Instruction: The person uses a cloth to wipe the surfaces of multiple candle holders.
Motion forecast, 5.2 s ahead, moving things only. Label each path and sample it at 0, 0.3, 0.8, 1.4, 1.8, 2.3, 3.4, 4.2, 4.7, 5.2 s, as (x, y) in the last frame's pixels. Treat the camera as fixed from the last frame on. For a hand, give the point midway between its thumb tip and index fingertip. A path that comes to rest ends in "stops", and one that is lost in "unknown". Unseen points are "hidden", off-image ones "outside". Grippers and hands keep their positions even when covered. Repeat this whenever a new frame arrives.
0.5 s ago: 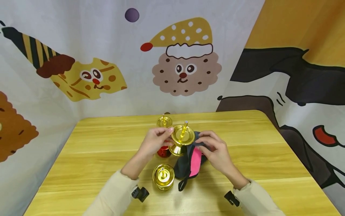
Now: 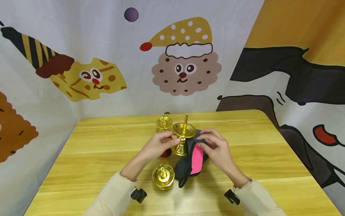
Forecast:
left hand: (179, 138) (182, 145) stops
right hand: (199, 143) (199, 143) (195, 143) (194, 145) (196, 143) (192, 145) (194, 146) (194, 146) (191, 147) (195, 146)

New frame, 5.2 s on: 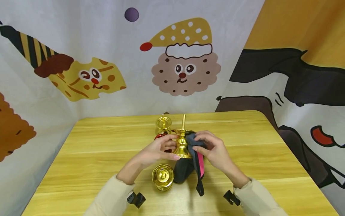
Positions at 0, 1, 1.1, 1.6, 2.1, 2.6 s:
gold candle holder: (182, 142) (181, 145) (179, 146) (165, 140) (135, 140) (133, 147)
gray and pink cloth: (192, 160) (192, 162) (192, 163) (196, 158) (213, 156) (225, 147)
left hand: (181, 147) (175, 133) (172, 133) (154, 131) (124, 135) (123, 143)
right hand: (195, 146) (194, 148) (192, 149) (202, 147) (227, 143) (239, 134)

